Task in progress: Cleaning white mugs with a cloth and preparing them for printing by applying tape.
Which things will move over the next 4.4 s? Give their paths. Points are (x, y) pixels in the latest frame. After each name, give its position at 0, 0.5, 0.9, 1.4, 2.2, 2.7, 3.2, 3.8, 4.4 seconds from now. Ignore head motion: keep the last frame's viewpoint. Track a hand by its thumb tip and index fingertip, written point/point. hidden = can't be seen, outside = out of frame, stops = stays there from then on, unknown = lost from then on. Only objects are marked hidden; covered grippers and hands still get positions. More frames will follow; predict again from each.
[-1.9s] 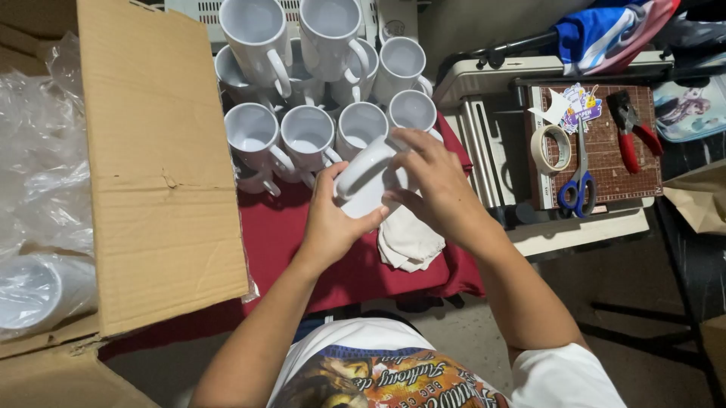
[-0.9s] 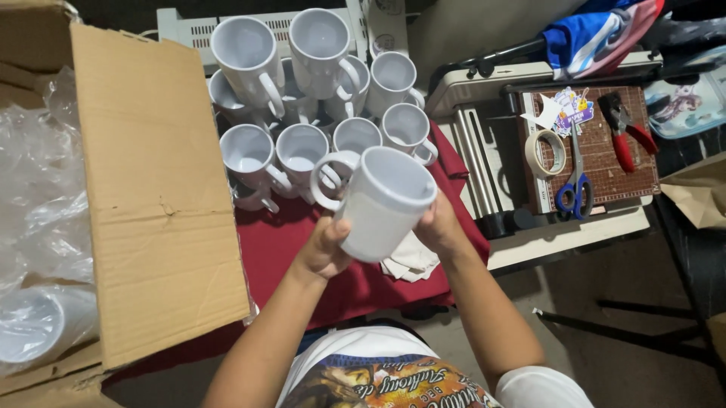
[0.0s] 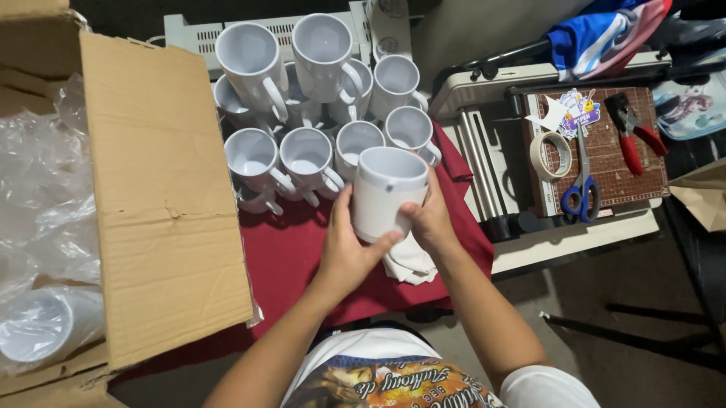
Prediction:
white mug with taped paper wrap: (388, 195) (369, 196) (386, 228) (384, 235) (362, 209) (365, 206) (380, 211) (375, 206) (351, 200)
left hand: (395, 234)/(347, 185) (384, 231)/(341, 170) (390, 256)/(368, 185) (381, 263)/(370, 198) (368, 236)/(357, 183) (347, 215)/(362, 187) (361, 221)/(378, 189) (384, 219)/(363, 175) (366, 211)/(343, 173)
right hand: (408, 208)/(409, 155) (413, 216)/(422, 139) (389, 201)/(355, 204) (388, 188)/(370, 176) (392, 216)/(408, 194) (397, 212)/(412, 190) (432, 174)/(444, 147) (422, 177)/(442, 148) (380, 212)/(386, 207)

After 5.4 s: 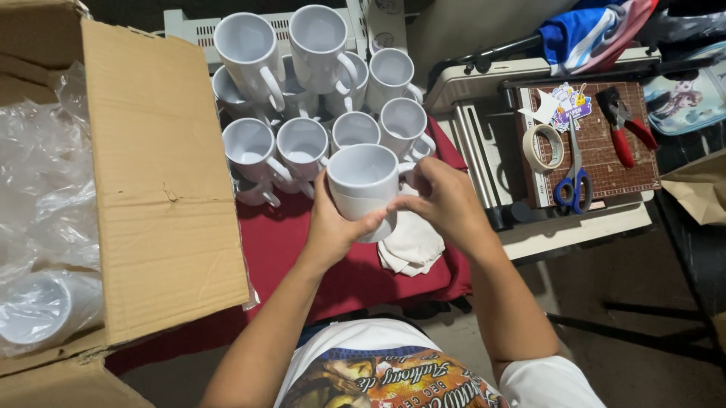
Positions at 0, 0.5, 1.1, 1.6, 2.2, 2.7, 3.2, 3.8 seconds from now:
white mug with taped paper wrap: (364, 190) (382, 190) (414, 58) (386, 47) (377, 38) stops
plain white mug: (48, 307) (48, 307) (48, 307) (48, 307) (48, 307) (48, 307) (48, 307) (81, 282)
clear plastic bag: (51, 309) (51, 309) (51, 309) (51, 309) (51, 309) (51, 309) (51, 309) (95, 280)
left hand: (381, 216)/(339, 165) (389, 219)/(364, 162) (387, 127)/(376, 110) (374, 120)/(368, 107) (371, 124)/(363, 115) (232, 122)/(218, 107) (83, 252)/(72, 236) (52, 178)/(69, 171)
right hand: (391, 204)/(418, 185) (425, 185)/(432, 170) (437, 83)/(439, 87) (411, 69)/(417, 75) (422, 103)/(424, 98) (273, 135)/(272, 123) outside/(1, 146) (118, 263)/(123, 244)

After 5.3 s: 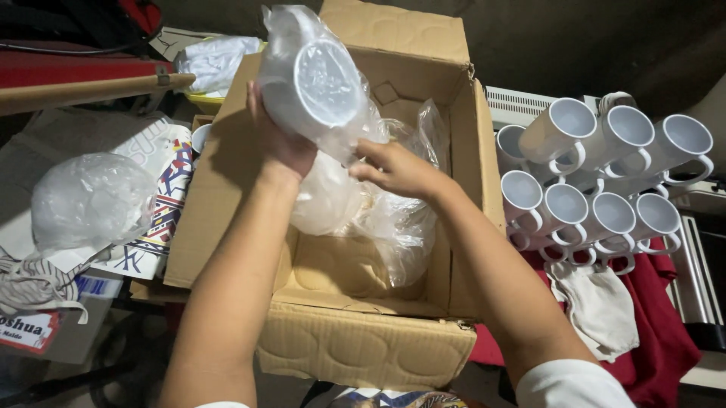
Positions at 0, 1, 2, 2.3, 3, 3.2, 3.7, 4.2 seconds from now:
plain white mug: (314, 91) (365, 127) (425, 83) (428, 91) (423, 100) (515, 123) outside (695, 254)
clear plastic bag: (318, 88) (356, 112) (351, 246) (365, 253) (365, 253) hidden hidden hidden
left hand: (244, 88)/(288, 68) (312, 99)/(337, 108) (369, 229)/(370, 223) (390, 239)/(385, 203) (393, 175)/(394, 153) (437, 184)/(421, 177) (676, 283)/(650, 277) (641, 291)/(625, 295)
right hand: (357, 163)/(355, 157) (394, 128)/(396, 78) (436, 102)/(434, 99) (420, 113)/(415, 115) (416, 141)/(403, 162) (474, 160)/(450, 186) (608, 278)/(603, 275) (575, 314)/(577, 312)

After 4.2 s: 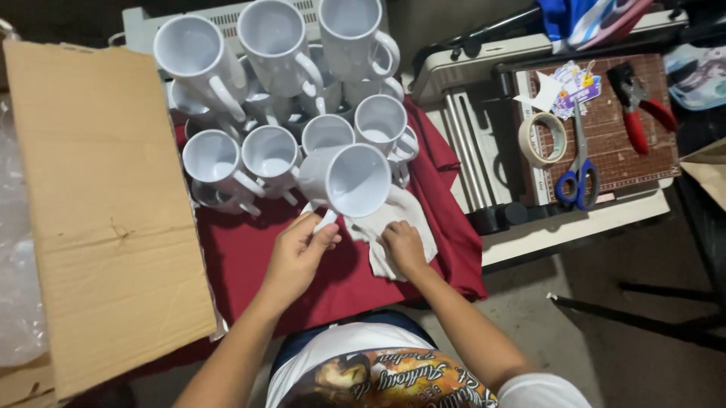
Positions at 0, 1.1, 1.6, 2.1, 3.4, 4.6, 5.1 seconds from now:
plain white mug: (345, 180) (350, 205) (338, 198) (323, 210) (317, 202) (279, 194) (315, 210)
white cloth: (397, 230) (355, 271) (403, 215) (315, 280) (380, 223) (337, 228) (310, 285)
left hand: (336, 228)/(336, 234) (338, 252)/(335, 241) (323, 203)/(307, 179) (302, 199)/(305, 181) (314, 217)/(289, 182) (241, 201)/(293, 186) (289, 231)/(292, 184)
right hand: (381, 239)/(384, 236) (430, 200)/(349, 192) (354, 235)/(345, 204) (372, 247)/(325, 204) (348, 255)/(324, 208) (380, 211)/(369, 208) (384, 217)/(319, 200)

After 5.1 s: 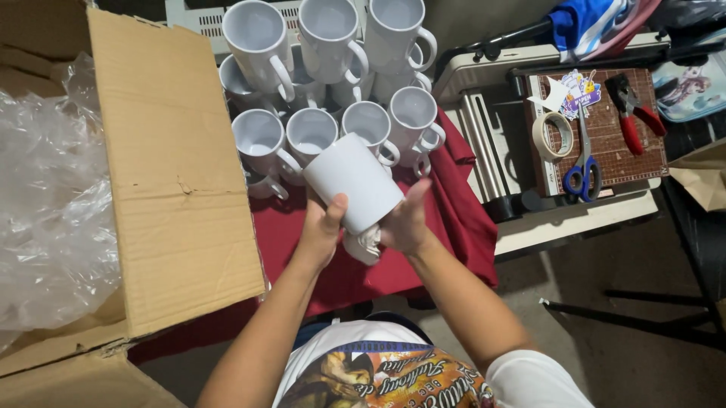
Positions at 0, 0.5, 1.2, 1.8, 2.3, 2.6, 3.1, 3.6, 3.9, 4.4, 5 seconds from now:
plain white mug: (354, 182) (360, 178) (373, 173) (367, 183) (324, 171) (319, 167) (347, 177) (387, 218) (390, 216) (353, 184) (362, 202)
white cloth: (363, 243) (420, 210) (351, 241) (361, 240) (352, 256) (389, 191) (393, 182) (380, 153) (386, 156) (411, 181) (390, 167)
left hand: (339, 195)/(329, 160) (347, 179)/(329, 150) (323, 181)/(314, 157) (352, 204)/(325, 178) (311, 177)/(305, 159) (344, 188)/(288, 160) (364, 202)/(317, 165) (382, 241)/(361, 171) (371, 239)/(353, 181) (365, 199)/(327, 156) (348, 209)/(348, 171)
right hand: (422, 186)/(352, 177) (416, 196)/(360, 171) (440, 181)/(368, 162) (403, 217)/(365, 183) (392, 215)/(367, 194) (417, 201)/(382, 186) (383, 197)/(364, 189) (410, 161)/(381, 152) (412, 149)/(387, 152) (385, 164)/(388, 154) (396, 184)/(380, 175)

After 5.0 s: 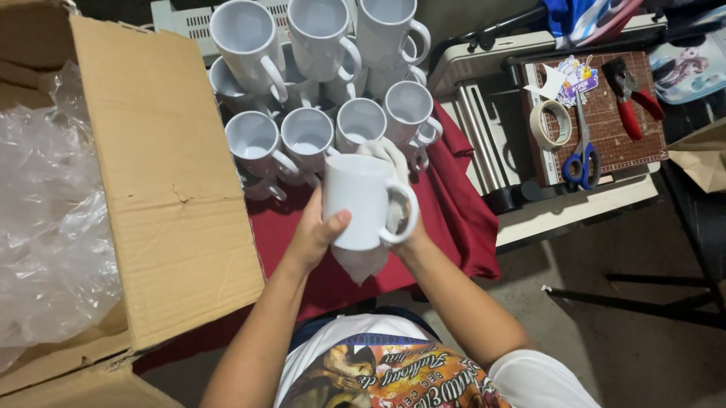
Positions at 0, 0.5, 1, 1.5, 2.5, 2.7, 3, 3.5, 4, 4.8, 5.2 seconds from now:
plain white mug: (358, 202) (360, 194) (368, 208) (362, 205) (371, 198) (370, 185) (378, 185) (363, 181) (328, 173) (353, 179) (357, 184)
white cloth: (386, 164) (403, 163) (388, 162) (387, 158) (388, 150) (395, 217) (415, 188) (398, 156) (411, 166) (355, 251) (366, 238)
left hand: (343, 211)/(343, 171) (381, 246)/(321, 177) (383, 269)/(329, 179) (378, 259)/(331, 177) (335, 223)/(339, 163) (333, 187)/(317, 148) (330, 171)/(333, 147) (382, 192)/(328, 143) (289, 161)/(326, 153) (340, 189)/(335, 162) (343, 190)/(343, 166)
right hand: (393, 182)/(377, 173) (404, 176)/(390, 159) (400, 162)/(378, 164) (406, 152)/(376, 145) (409, 145)/(363, 149) (421, 150)/(374, 147) (427, 148)/(379, 142) (409, 146)/(380, 144) (413, 169)/(416, 142) (405, 184)/(350, 172) (394, 213)/(358, 184)

